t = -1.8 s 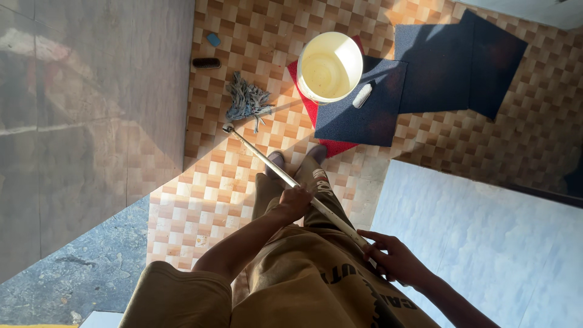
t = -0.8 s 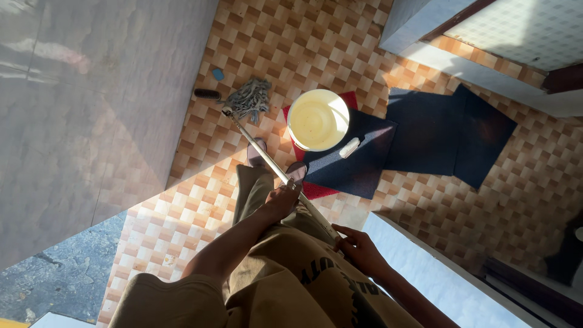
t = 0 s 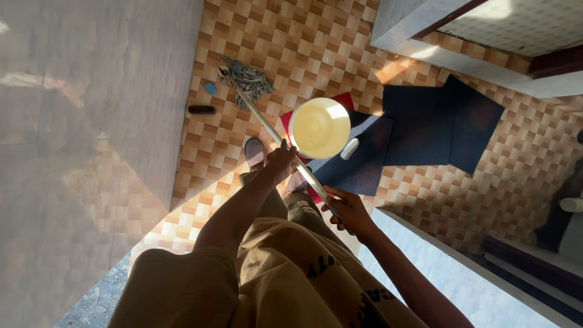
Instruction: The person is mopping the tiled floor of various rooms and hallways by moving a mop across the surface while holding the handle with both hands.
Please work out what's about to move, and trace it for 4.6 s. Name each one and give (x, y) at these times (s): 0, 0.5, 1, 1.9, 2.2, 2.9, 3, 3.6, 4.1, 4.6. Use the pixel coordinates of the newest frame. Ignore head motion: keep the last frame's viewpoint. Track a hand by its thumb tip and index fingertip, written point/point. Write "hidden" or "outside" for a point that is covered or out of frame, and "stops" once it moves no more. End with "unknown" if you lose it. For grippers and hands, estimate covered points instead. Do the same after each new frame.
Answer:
long-handled grey string mop: (266, 125) (253, 128) (243, 76) (278, 38) (260, 10) outside outside outside outside outside
left hand: (295, 166)/(293, 150) (295, 179)/(296, 164) (270, 128)/(273, 110) (308, 94)/(313, 85) (284, 68)/(286, 56) (319, 32)/(328, 29) (315, 35)/(330, 33) outside outside outside
right hand: (328, 200)/(324, 188) (332, 216)/(331, 203) (292, 145)/(294, 139) (358, 120)/(353, 110) (321, 74)/(320, 69) (380, 76)/(374, 70) (385, 77)/(378, 72) outside outside outside

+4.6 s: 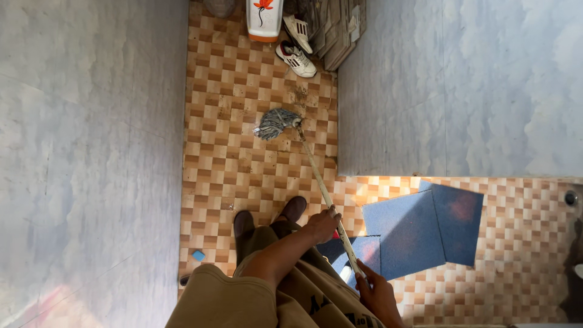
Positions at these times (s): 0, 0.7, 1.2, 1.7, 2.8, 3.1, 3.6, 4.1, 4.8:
long-handled grey string mop: (321, 182) (257, 163) (303, 139) (274, 119) (246, 103) (261, 57) (267, 69) (245, 37) (214, 33)
left hand: (331, 229)/(339, 214) (284, 207)/(286, 191) (312, 195)/(318, 183) (290, 176)/(295, 164) (275, 154)/(275, 142) (284, 97)/(287, 90) (307, 116)/(302, 117) (275, 72)/(271, 76) (244, 59)/(247, 64)
right hand: (358, 274)/(361, 261) (320, 234)/(316, 222) (332, 230)/(334, 219) (316, 197)/(317, 186) (306, 175)/(302, 166) (295, 112)/(296, 107) (314, 122)/(312, 115) (280, 73)/(277, 64) (243, 55)/(243, 53)

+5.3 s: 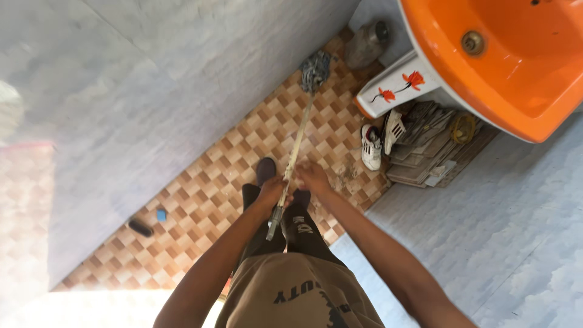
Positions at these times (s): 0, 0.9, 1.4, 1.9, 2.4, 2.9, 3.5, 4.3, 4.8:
long-handled grey string mop: (296, 147) (240, 222) (231, 226) (217, 242) (196, 291) outside outside outside outside
left hand: (287, 180)/(290, 180) (221, 308)/(227, 301) (223, 285)/(228, 277) (212, 324)/(214, 311) outside outside outside outside outside
right hand: (298, 168)/(299, 165) (226, 263)/(226, 271) (236, 234)/(232, 243) (229, 265)/(227, 275) outside outside outside outside outside

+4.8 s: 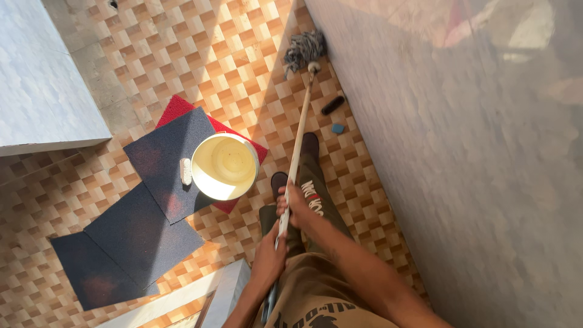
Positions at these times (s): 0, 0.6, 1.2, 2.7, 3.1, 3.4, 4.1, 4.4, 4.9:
long-handled grey string mop: (298, 143) (307, 93) (245, 89) (104, 27) outside outside (18, 0) outside outside
left hand: (283, 236)/(282, 224) (303, 182)/(297, 172) (274, 186)/(268, 183) (175, 38)/(162, 45) outside (164, 8)/(159, 23) outside outside outside
right hand: (291, 182)/(283, 193) (304, 139)/(298, 152) (263, 141)/(262, 156) (158, 53)/(167, 62) outside (140, 9)/(148, 19) (92, 13)/(105, 22) outside (66, 32)/(80, 30)

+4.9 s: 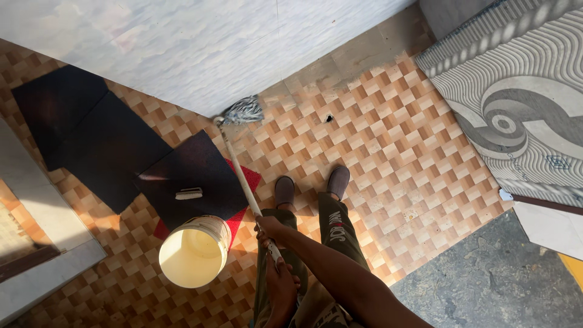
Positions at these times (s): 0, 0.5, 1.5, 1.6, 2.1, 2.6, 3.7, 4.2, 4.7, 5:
long-handled grey string mop: (240, 176) (305, 161) (412, 149) (392, 143) (261, 194) (188, 241) (70, 149) (41, 130) outside outside
left hand: (281, 256)/(271, 246) (352, 242)/(335, 233) (400, 223)/(394, 215) (385, 226)/(373, 214) (296, 270)/(302, 270) (232, 316)/(229, 303) (107, 191)/(113, 184) (91, 173)/(97, 166) (33, 148)/(43, 139) outside/(0, 157)
right hand: (255, 214)/(257, 229) (319, 198)/(316, 213) (389, 182)/(379, 190) (375, 178)/(365, 188) (278, 218)/(278, 232) (223, 258)/(226, 271) (112, 171)/(123, 188) (91, 156)/(98, 175) (32, 131)/(40, 147) outside

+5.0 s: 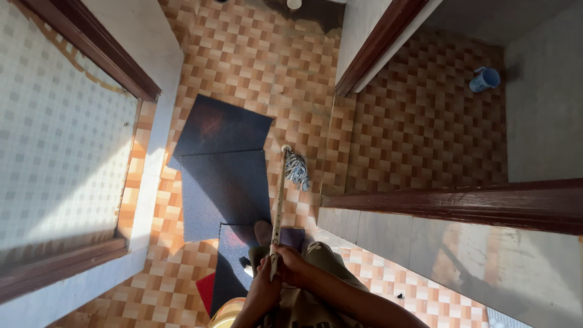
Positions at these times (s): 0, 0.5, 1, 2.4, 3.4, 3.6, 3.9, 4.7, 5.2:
long-handled grey string mop: (280, 199) (293, 152) (301, 98) outside outside outside outside outside outside
left hand: (278, 276)/(270, 257) (293, 207)/(289, 200) (306, 137)/(301, 129) (247, 34)/(248, 33) outside outside outside outside outside
right hand: (276, 243)/(270, 250) (289, 189)/(283, 195) (298, 132)/(293, 137) (242, 35)/(241, 42) outside outside outside outside outside

